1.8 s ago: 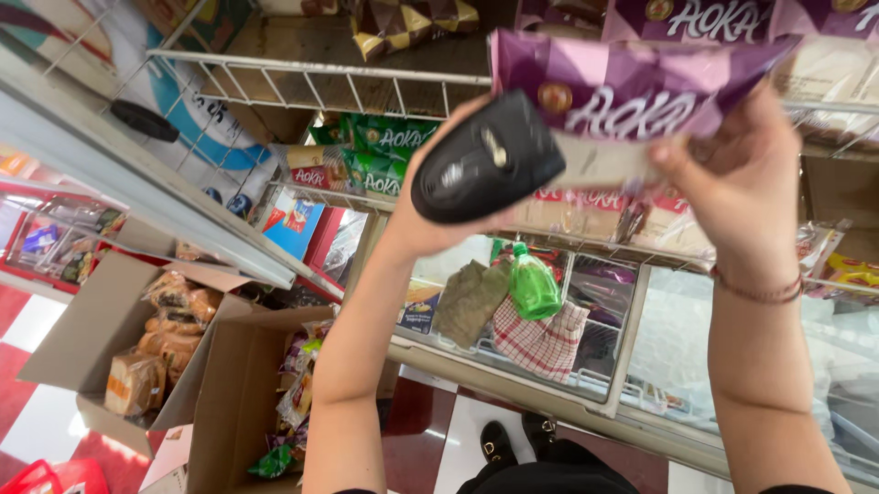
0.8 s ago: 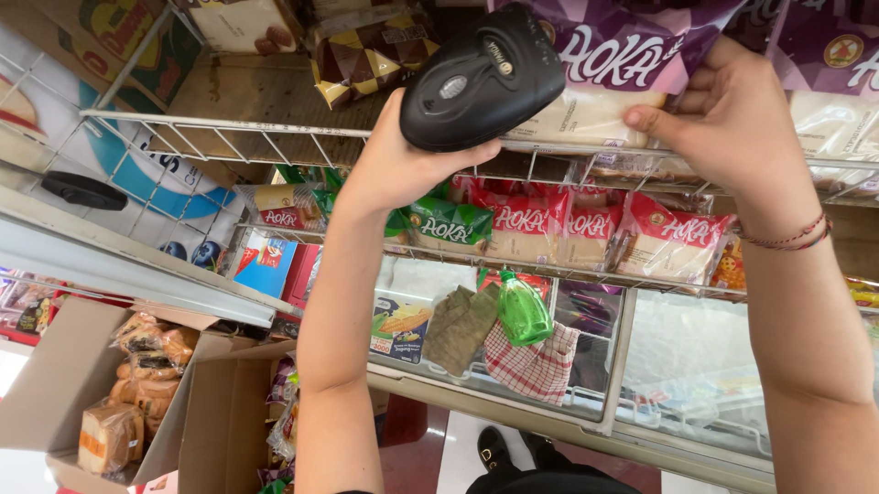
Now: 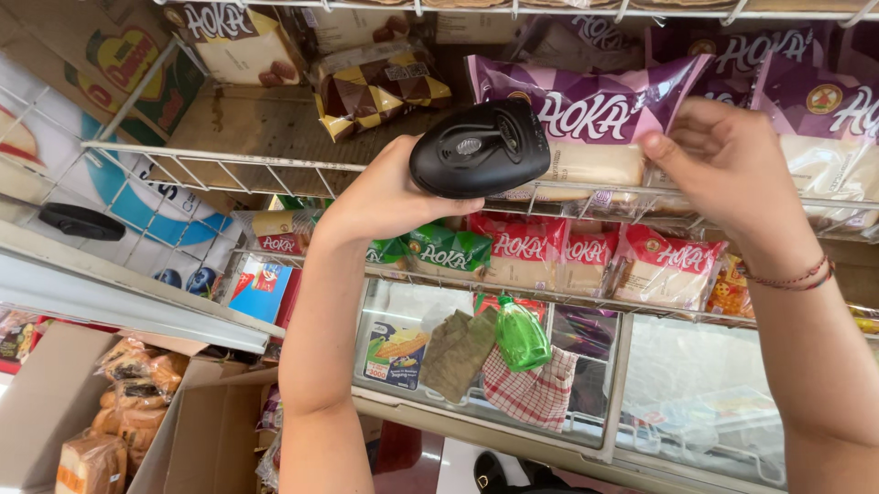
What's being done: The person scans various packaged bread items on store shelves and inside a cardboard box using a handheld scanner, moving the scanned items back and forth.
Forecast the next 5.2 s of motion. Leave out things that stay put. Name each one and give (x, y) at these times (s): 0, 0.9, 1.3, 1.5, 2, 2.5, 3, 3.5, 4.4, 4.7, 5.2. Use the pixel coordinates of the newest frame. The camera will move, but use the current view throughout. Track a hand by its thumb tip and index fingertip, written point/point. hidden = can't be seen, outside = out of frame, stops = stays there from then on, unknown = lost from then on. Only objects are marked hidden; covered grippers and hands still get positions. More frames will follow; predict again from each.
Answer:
black handheld barcode scanner: (479, 148) (473, 156) (450, 140) (404, 241) outside outside outside (278, 465) (226, 486) outside outside
purple Aoka bread pack: (584, 130) (571, 132) (548, 121) stops
clear Aoka bread pack with red label: hidden hidden hidden hidden hidden hidden (229, 472) (301, 447) (224, 467) (209, 474) (214, 460)
left hand: (479, 209)/(481, 166) (474, 217)/(469, 116) (460, 204)/(455, 163) (434, 289)/(419, 256) outside outside outside (288, 467)/(284, 472) (238, 477)/(238, 473) outside outside
right hand: (643, 147)/(639, 137) (635, 144)/(661, 105) (646, 136)/(677, 97) (657, 139)/(684, 118) (500, 368)/(500, 352) (362, 471)/(350, 460) (280, 458)/(270, 450) (308, 444)/(313, 424) (249, 471)/(240, 456) (267, 446)/(240, 449) (260, 426)/(247, 414)

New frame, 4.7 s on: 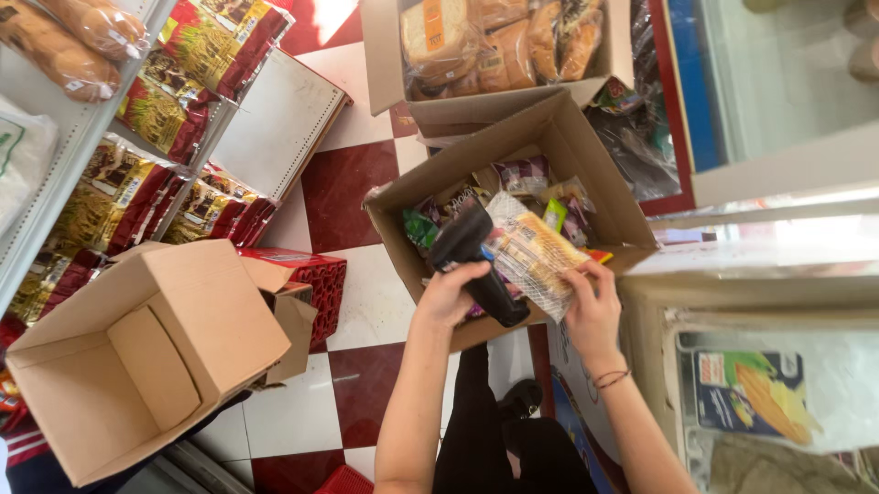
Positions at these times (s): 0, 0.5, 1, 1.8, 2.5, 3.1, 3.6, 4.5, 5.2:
black handheld barcode scanner: (464, 243) (609, 485) outside outside outside outside outside hidden hidden
clear Aoka bread pack with red label: (533, 255) outside outside outside outside outside hidden hidden hidden
left hand: (485, 266)/(488, 232) outside/(666, 463) outside outside outside outside unknown
right hand: (579, 287)/(569, 265) outside/(842, 483) outside outside outside outside unknown

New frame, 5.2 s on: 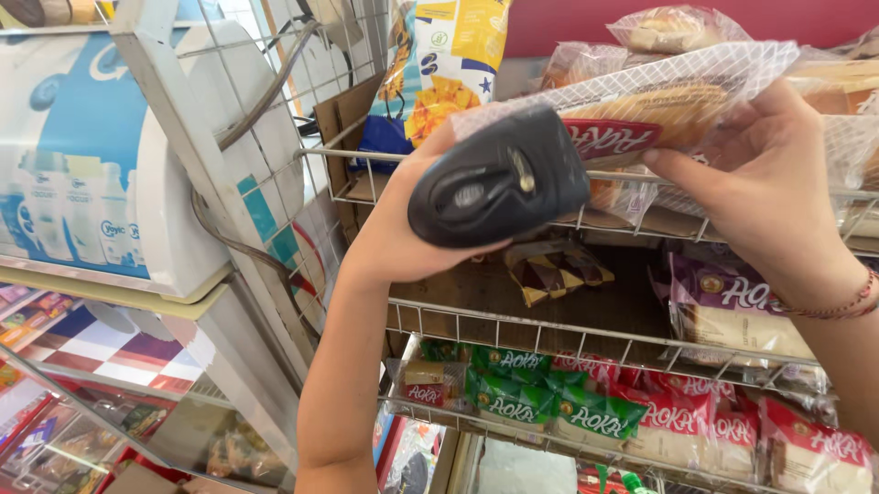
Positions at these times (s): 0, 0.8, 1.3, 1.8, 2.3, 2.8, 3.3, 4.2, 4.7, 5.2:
black handheld barcode scanner: (500, 178) (560, 95) (545, 82) (532, 101) (542, 110) (514, 138) (372, 478) outside outside outside
clear Aoka bread pack with red label: (625, 121) (717, 90) (684, 107) (672, 122) (669, 140) (643, 163) (521, 181) hidden hidden hidden
left hand: (513, 236)/(519, 167) (537, 178)/(563, 77) (530, 162)/(531, 122) (523, 166)/(524, 119) (531, 173)/(531, 138) (519, 195)/(524, 136) outside/(380, 457) outside outside outside
right hand: (649, 154)/(685, 90) (696, 137)/(731, 67) (720, 149)/(752, 80) (726, 115)/(715, 90) (716, 136)/(711, 105) (680, 162)/(752, 51) (606, 216)/(635, 204) outside outside outside

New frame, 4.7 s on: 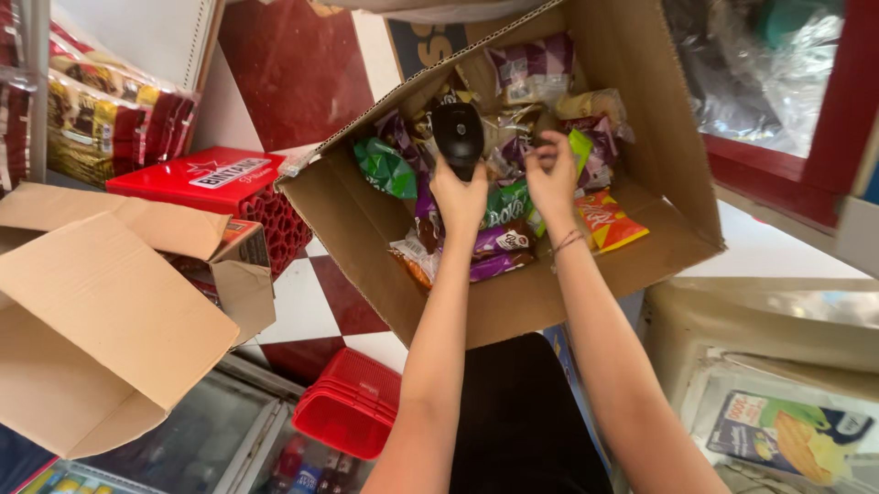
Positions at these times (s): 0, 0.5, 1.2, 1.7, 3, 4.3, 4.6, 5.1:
black handheld barcode scanner: (457, 136) (464, 168) (428, 156) (425, 152) (413, 212) outside outside outside
brown and yellow Aoka bread pack: (446, 110) (446, 110) (459, 138) (462, 138) (417, 208) outside outside outside
left hand: (480, 165)/(461, 154) (472, 185)/(461, 181) (448, 165)/(437, 170) (443, 161)/(429, 161) (442, 241)/(426, 211) outside outside outside
right hand: (530, 160)/(540, 140) (517, 165)/(525, 132) (482, 124)/(490, 97) (491, 109)/(495, 110) (462, 234)/(470, 226) outside outside outside

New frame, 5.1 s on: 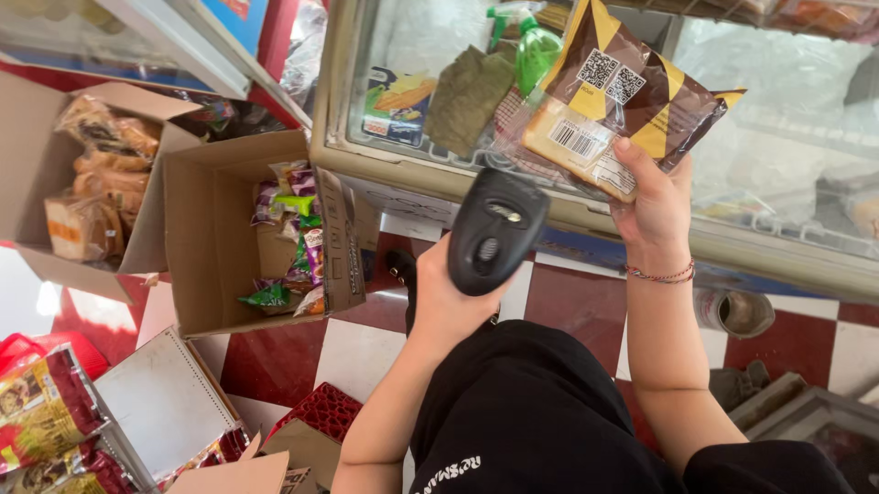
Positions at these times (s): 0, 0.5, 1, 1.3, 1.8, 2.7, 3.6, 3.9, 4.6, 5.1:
black handheld barcode scanner: (494, 231) (531, 237) (379, 162) (351, 157) (372, 118) outside outside outside (376, 264) (324, 319)
brown and yellow Aoka bread pack: (618, 107) (644, 137) (470, 86) (470, 104) (470, 23) outside outside outside hidden hidden
left hand: (511, 264)/(497, 235) (556, 267)/(536, 228) (416, 225)/(425, 148) (377, 217)/(391, 127) (416, 163)/(371, 32) outside outside outside (395, 279)/(377, 265) (343, 310)/(334, 313)
right hand: (620, 142)/(635, 101) (628, 179)/(674, 139) (505, 215)/(500, 121) (494, 142)/(512, 66) (523, 82)/(534, 5) outside outside outside (455, 133)/(461, 91) (371, 271)/(360, 263)

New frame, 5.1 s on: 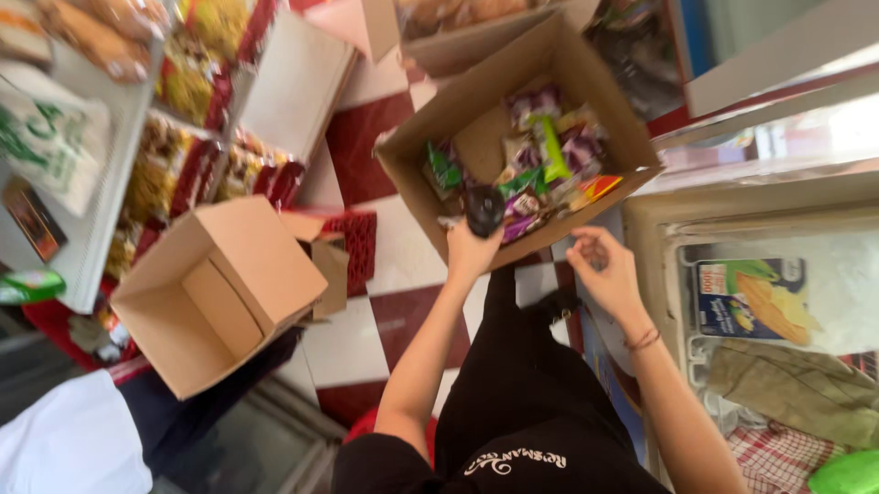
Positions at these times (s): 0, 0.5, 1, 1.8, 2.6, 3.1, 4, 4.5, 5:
black handheld barcode scanner: (482, 210) (494, 162) (506, 171) (499, 157) (469, 172) (507, 256) outside outside outside
brown and yellow Aoka bread pack: hidden hidden hidden (520, 154) (515, 143) (574, 200) (801, 462) outside outside
left hand: (503, 228)/(492, 216) (506, 173)/(501, 176) (510, 177)/(510, 183) (508, 172)/(507, 170) (486, 188)/(444, 145) (524, 265)/(512, 230) outside/(737, 477) outside outside
right hand: (572, 254)/(576, 237) (537, 180)/(544, 170) (540, 191)/(548, 167) (528, 168)/(534, 151) (517, 165)/(524, 137) (571, 227)/(587, 198) outside/(813, 467) outside outside

